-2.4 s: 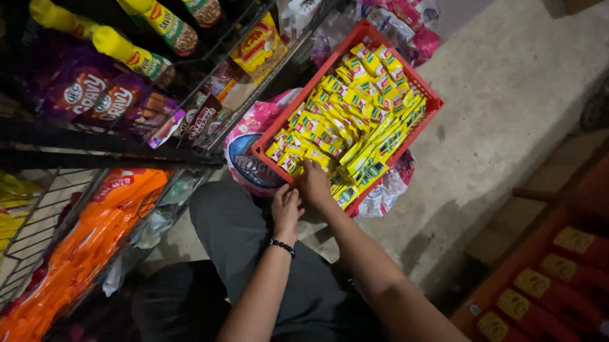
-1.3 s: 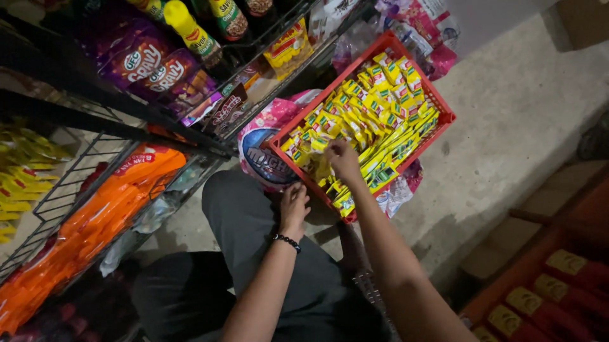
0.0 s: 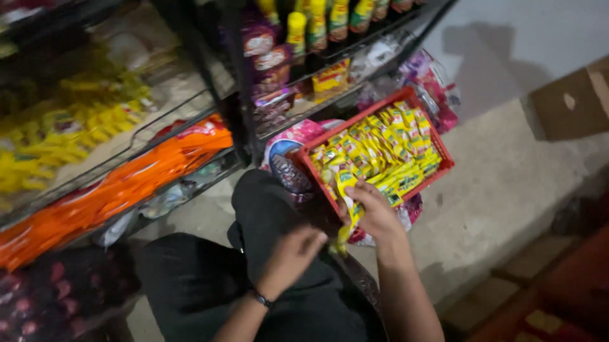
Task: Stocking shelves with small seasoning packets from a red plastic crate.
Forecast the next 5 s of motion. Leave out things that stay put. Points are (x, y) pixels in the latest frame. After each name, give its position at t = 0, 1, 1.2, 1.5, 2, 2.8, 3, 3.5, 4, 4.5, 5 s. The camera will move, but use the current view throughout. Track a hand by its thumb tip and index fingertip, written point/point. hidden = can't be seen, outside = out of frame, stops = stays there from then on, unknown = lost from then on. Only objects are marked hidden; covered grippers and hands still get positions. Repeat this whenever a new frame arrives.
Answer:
strip of yellow seasoning packets: (349, 207) (216, 229) (205, 265) (202, 293) (200, 290) (211, 287) (211, 278) (204, 273) (206, 266) (157, 295) (163, 298)
left hand: (323, 242)/(320, 239) (143, 265)/(176, 245) (106, 276)/(141, 240) (86, 304)/(111, 282) (68, 309)/(103, 288) (124, 267)/(157, 257) (177, 260)/(200, 249) (176, 274)/(208, 243) (188, 260)/(194, 235) (103, 295)/(114, 273) (61, 317)/(88, 294)
right hand: (349, 189)/(340, 189) (274, 259)/(240, 259) (256, 290)/(239, 292) (259, 303)/(255, 307) (277, 292)/(265, 275) (271, 292)/(252, 260) (237, 295)/(212, 267) (208, 261)/(190, 236) (211, 251)/(208, 232) (217, 283)/(221, 271) (259, 283)/(251, 274)

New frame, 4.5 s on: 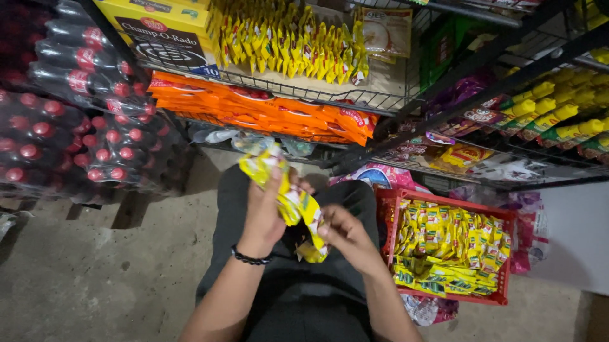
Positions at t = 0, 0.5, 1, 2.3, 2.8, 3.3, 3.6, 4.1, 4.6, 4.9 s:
strip of yellow seasoning packets: (290, 199) (288, 205) (323, 206) (293, 193) (344, 124) (345, 59) (339, 60) (331, 68) (326, 70) (335, 73)
left hand: (280, 170)/(286, 161) (233, 158)/(250, 158) (309, 205)/(313, 178) (301, 184)/(293, 178) (347, 113)/(346, 106) (338, 62)/(336, 57) (325, 41)/(330, 48) (329, 40)/(323, 41) (327, 44)/(321, 43) (334, 53)/(327, 55)
right hand: (325, 228)/(330, 222) (353, 254)/(345, 243) (373, 220)/(356, 205) (307, 225)/(321, 187) (336, 149)/(364, 107) (356, 69)/(362, 52) (344, 40)/(352, 52) (336, 48)/(341, 46) (342, 52)/(346, 49) (340, 48)/(335, 54)

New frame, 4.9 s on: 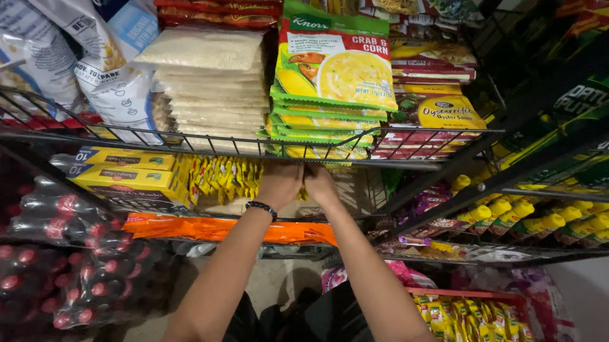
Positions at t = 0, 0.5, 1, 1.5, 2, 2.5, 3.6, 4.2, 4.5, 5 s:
strip of yellow seasoning packets: hidden hidden hidden hidden hidden (421, 341) outside outside outside outside
left hand: (298, 173)/(294, 172) (300, 178)/(292, 174) (354, 287)/(355, 270) outside outside/(399, 337) outside (415, 333)/(418, 335) outside outside outside
right hand: (303, 168)/(301, 171) (310, 173)/(310, 169) (376, 310)/(370, 314) outside outside outside/(434, 336) outside outside outside outside

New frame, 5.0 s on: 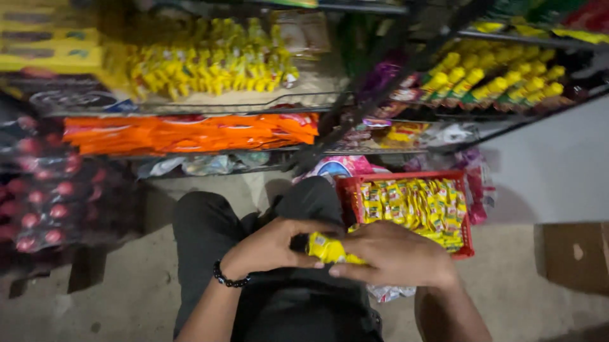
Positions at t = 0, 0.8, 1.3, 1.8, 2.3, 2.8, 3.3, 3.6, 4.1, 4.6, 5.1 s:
strip of yellow seasoning packets: (331, 250) (242, 210) (228, 220) (232, 212) (179, 230) (250, 224) (271, 218) (271, 214) (261, 212) (217, 214) (209, 218)
left hand: (318, 267)/(337, 232) (215, 197)/(233, 189) (178, 196)/(209, 188) (191, 195)/(219, 178) (59, 227)/(107, 191) (190, 200)/(220, 192) (259, 212)/(267, 199) (279, 221)/(271, 196) (282, 222)/(273, 197) (163, 192)/(184, 183) (124, 196)/(148, 185)
right hand: (334, 273)/(334, 250) (247, 229)/(253, 198) (244, 223)/(243, 206) (247, 216)/(243, 221) (267, 247)/(267, 239) (304, 226)/(291, 216) (293, 214)/(281, 199) (290, 213)/(292, 192) (279, 205)/(280, 186) (265, 239)/(268, 242) (300, 249)/(294, 245)

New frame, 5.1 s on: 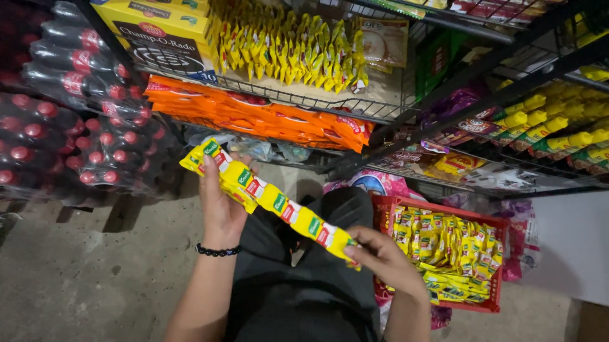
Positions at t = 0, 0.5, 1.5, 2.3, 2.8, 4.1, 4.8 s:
strip of yellow seasoning packets: (271, 199) (303, 223) (319, 206) (316, 208) (317, 202) (386, 87) (377, 97)
left hand: (206, 159)/(225, 154) (274, 182)/(282, 169) (329, 199)/(323, 181) (297, 194)/(316, 198) (306, 190)/(315, 185) (350, 90)/(359, 85) (352, 92)/(366, 81)
right hand: (347, 252)/(341, 246) (371, 243)/(359, 225) (342, 196)/(338, 189) (312, 216)/(325, 193) (318, 216)/(331, 189) (385, 66)/(381, 72) (371, 94)/(382, 85)

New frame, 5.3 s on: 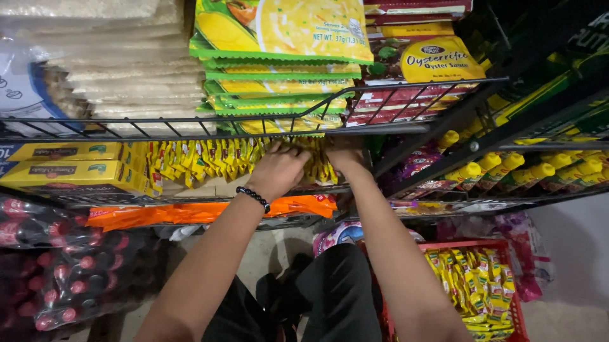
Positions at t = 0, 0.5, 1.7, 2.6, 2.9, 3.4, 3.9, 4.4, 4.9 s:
strip of yellow seasoning packets: hidden hidden hidden (409, 288) (414, 303) outside outside outside (334, 320)
left hand: (298, 170)/(303, 160) (314, 161)/(314, 141) (394, 304)/(387, 295) (396, 299)/(388, 291) (398, 293)/(395, 294) outside outside outside/(384, 318) outside
right hand: (321, 142)/(333, 132) (332, 146)/(335, 144) (410, 313)/(412, 307) (414, 283)/(418, 285) (404, 310)/(401, 313) (449, 318)/(431, 305) (433, 319)/(425, 310) outside outside/(371, 333)

